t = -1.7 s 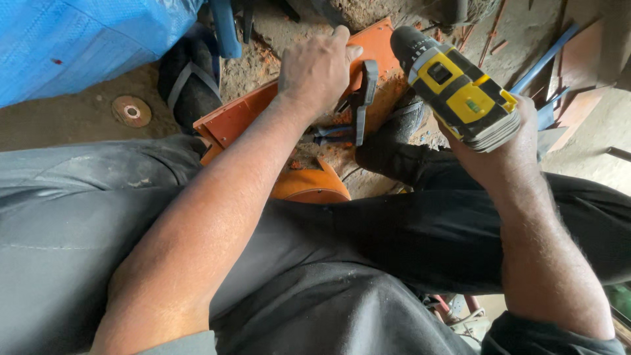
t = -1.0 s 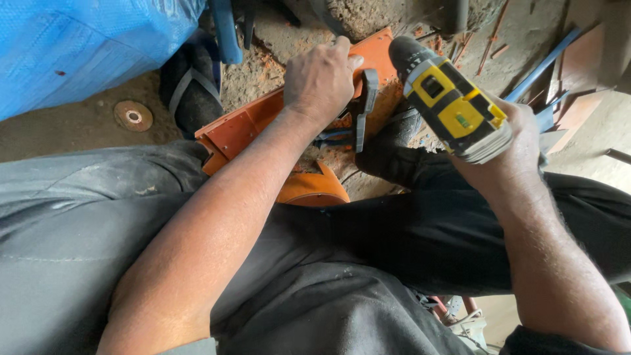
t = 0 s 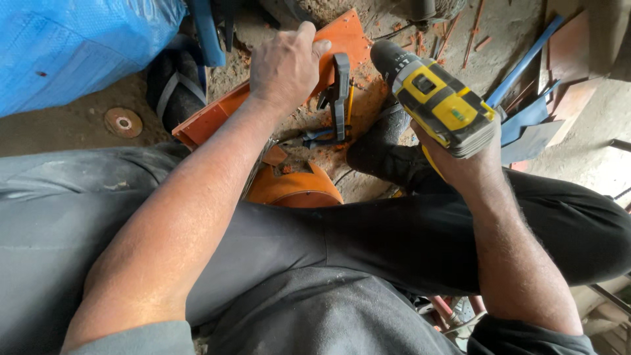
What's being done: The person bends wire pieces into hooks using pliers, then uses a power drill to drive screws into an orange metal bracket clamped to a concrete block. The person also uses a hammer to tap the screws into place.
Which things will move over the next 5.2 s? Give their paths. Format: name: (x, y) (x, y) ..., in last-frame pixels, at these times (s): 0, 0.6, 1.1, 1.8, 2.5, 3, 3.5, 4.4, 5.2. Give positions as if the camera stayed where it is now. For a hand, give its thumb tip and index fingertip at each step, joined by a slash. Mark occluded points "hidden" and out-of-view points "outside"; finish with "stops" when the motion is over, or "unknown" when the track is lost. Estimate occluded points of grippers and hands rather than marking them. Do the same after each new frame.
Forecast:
yellow and black cordless drill: (440, 99) (435, 98) (441, 99) (443, 100) (442, 99) (423, 102) (421, 104) (449, 107) (432, 102)
left hand: (328, 42)/(307, 54) (329, 44)/(309, 54) (331, 43)/(311, 53) (332, 42)/(313, 49) (332, 44)/(313, 46) (331, 45)/(312, 46) (331, 47)/(312, 41) (325, 41)/(307, 46) (325, 46)/(301, 18)
right hand: (411, 124)/(418, 105) (409, 125)/(417, 107) (415, 127)/(422, 107) (413, 125)/(423, 107) (415, 125)/(423, 109) (408, 122)/(414, 118) (411, 123)/(418, 123) (424, 133)/(433, 114) (409, 128)/(414, 113)

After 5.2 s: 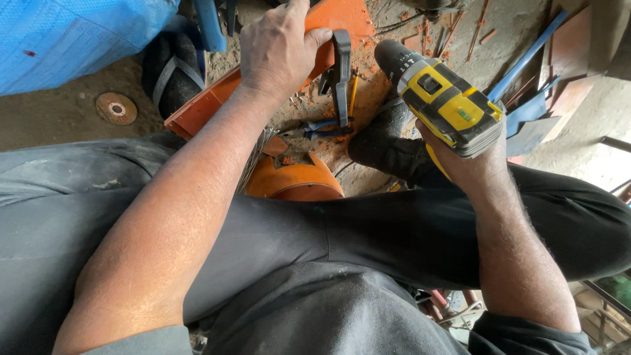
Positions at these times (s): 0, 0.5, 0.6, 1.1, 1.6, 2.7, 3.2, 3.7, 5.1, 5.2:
yellow and black cordless drill: (444, 98) (426, 101) (425, 98) (412, 97) (417, 93) (545, 40) (427, 49) (457, 64) stops
orange metal bracket: (239, 84) (239, 83) (235, 84) (237, 85) (233, 82) (287, 59) hidden hidden (307, 59) (308, 58)
black bar clamp: (339, 73) (339, 72) (339, 71) (337, 71) (334, 66) (330, 63) hidden hidden (344, 61) (345, 59)
left hand: (329, 33)/(304, 3) (330, 35)/outside (332, 33)/(305, 3) (329, 30)/outside (327, 27)/outside (315, 16)/(285, 1) unknown
right hand: (416, 123)/(422, 108) (410, 127)/(417, 123) (409, 128)/(416, 120) (407, 124)/(413, 108) (404, 118)/(414, 94) (495, 59)/(513, 43) (420, 74)/(438, 51) (303, 85)/(305, 83) (399, 12)/(405, 4) (392, 0)/outside

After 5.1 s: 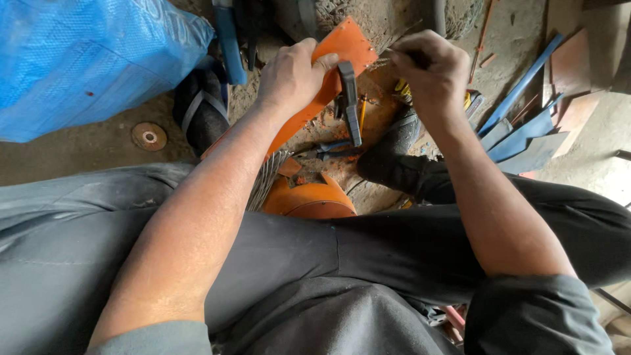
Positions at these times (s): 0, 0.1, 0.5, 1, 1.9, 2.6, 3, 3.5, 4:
orange metal bracket: (315, 99) (316, 98) (316, 99) (319, 99) (335, 72) (336, 73) stops
small metal fastener: (383, 59) (380, 60) (370, 54) (368, 51) (365, 47) (367, 45) (367, 47) hidden hidden
right hand: (394, 56)/(399, 50) (388, 47)/(390, 37) (376, 39)/(378, 37) (374, 39)/(378, 42) (376, 42)/(376, 43) (375, 43)/(378, 41) (375, 42)/(380, 45) (373, 41)/(377, 47) (367, 45)/(378, 50)

